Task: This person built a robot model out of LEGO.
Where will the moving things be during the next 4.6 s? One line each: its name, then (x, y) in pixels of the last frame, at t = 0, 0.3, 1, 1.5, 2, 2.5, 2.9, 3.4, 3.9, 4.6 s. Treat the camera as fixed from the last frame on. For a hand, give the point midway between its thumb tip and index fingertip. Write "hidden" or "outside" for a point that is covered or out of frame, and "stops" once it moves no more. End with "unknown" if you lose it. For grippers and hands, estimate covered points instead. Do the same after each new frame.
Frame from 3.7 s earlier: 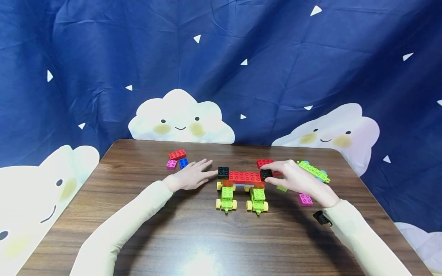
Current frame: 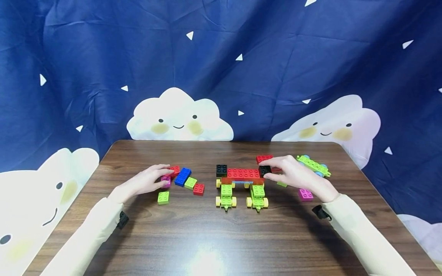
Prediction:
lime green square brick: (191, 183) (191, 183) (191, 183) (191, 183) (191, 182) (190, 176) (192, 170) (198, 157) (213, 155) (232, 165)
left hand: (176, 178) (188, 178) (196, 183) (196, 184) (195, 182) (194, 175) (196, 170) (202, 157) (217, 156) (236, 166)

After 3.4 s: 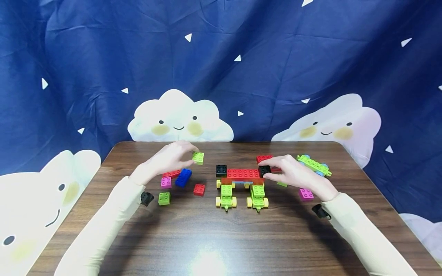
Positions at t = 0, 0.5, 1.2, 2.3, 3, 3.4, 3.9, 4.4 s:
lime green square brick: (198, 158) (213, 156) (232, 165) (237, 170) stops
left hand: (202, 158) (216, 157) (236, 166) (241, 171) (244, 171) stops

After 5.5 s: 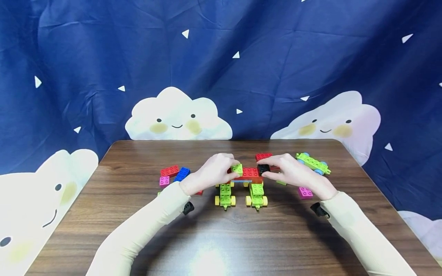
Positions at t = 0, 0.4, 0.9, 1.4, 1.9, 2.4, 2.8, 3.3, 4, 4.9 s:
lime green square brick: (281, 182) (281, 182) (281, 182) (281, 182) (282, 179) (280, 175) (275, 160) (260, 159) (247, 169) (247, 170)
right hand: (265, 170) (265, 171) (265, 171) (279, 164) (289, 177) (286, 174) (281, 160) (265, 160) (252, 170) (252, 172)

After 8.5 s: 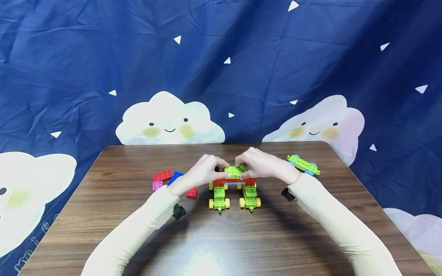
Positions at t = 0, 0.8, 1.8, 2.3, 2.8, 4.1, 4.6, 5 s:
left hand: (235, 172) (235, 172) (236, 172) (235, 172) (235, 172) (235, 172) (235, 172) (210, 159)

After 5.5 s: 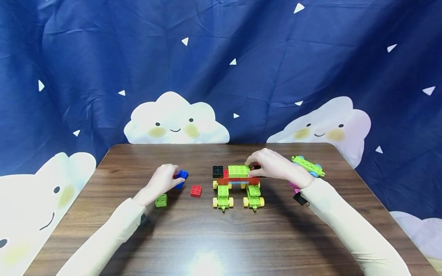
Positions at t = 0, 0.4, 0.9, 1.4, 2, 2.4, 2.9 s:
blue rectangular brick: (180, 179) (180, 178) (182, 179) (185, 168) (203, 152) (222, 158) (237, 165)
left hand: (187, 177) (184, 184) (182, 185) (184, 169) (202, 154) (220, 159) (235, 167)

